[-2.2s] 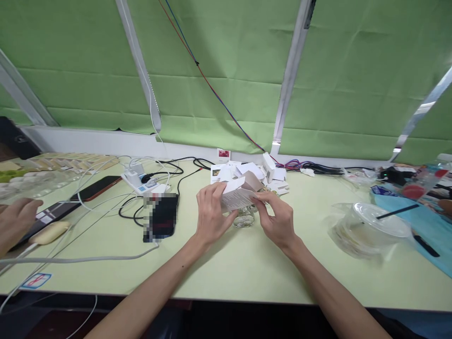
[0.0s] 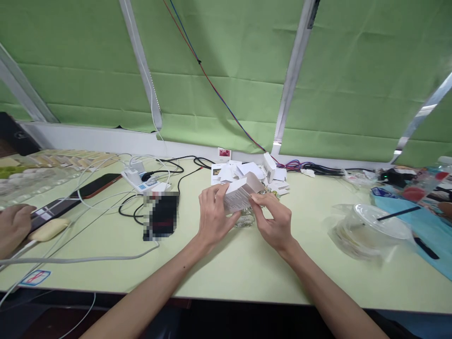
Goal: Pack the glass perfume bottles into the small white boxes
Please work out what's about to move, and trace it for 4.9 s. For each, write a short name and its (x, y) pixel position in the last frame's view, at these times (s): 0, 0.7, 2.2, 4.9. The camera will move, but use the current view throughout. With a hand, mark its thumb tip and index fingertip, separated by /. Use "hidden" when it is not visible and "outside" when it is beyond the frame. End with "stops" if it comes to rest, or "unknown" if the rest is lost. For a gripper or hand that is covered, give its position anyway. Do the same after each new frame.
small white cardboard box: (242, 193) (242, 193) (242, 194) (235, 203)
right hand: (256, 202)/(250, 202) (257, 202)/(251, 204) (253, 204)/(248, 206) (260, 205)/(252, 181)

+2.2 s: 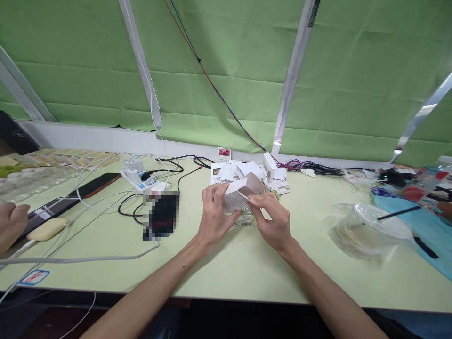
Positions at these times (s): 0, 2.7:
small white cardboard box: (242, 193) (235, 203)
left hand: (235, 206)/(232, 183) (241, 206)/(223, 179)
right hand: (253, 203)/(248, 206) (260, 204)/(252, 181)

